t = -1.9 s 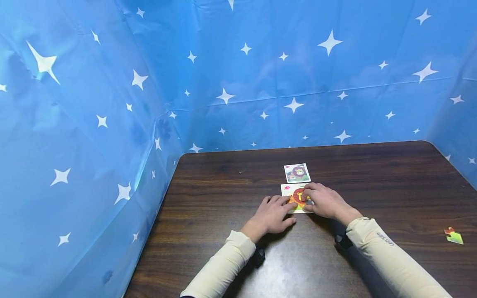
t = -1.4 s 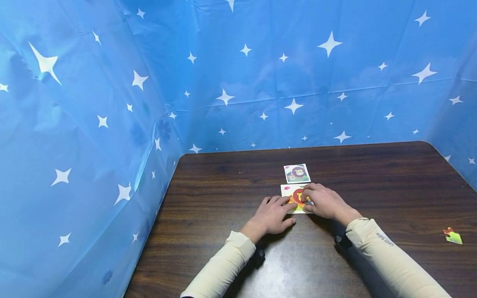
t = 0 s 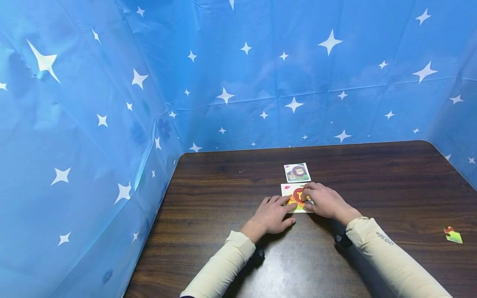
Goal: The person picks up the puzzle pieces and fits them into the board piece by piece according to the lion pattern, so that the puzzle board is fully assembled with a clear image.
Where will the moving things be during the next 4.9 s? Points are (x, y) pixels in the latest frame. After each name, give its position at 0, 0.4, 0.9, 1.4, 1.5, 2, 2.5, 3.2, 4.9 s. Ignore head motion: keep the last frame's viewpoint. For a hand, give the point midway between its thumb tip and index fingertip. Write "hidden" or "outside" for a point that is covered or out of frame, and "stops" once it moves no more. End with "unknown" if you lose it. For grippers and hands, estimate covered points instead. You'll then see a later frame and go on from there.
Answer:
right hand: (294, 200) (294, 200) (295, 199) (311, 195) (318, 194) (383, 196) (436, 211) (456, 226) unknown

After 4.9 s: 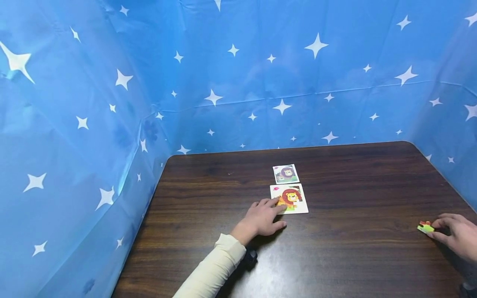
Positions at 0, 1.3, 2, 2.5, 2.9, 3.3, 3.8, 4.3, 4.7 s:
green and orange puzzle piece: hidden (365, 204) (328, 199) (310, 200) (304, 202) (299, 204) stops

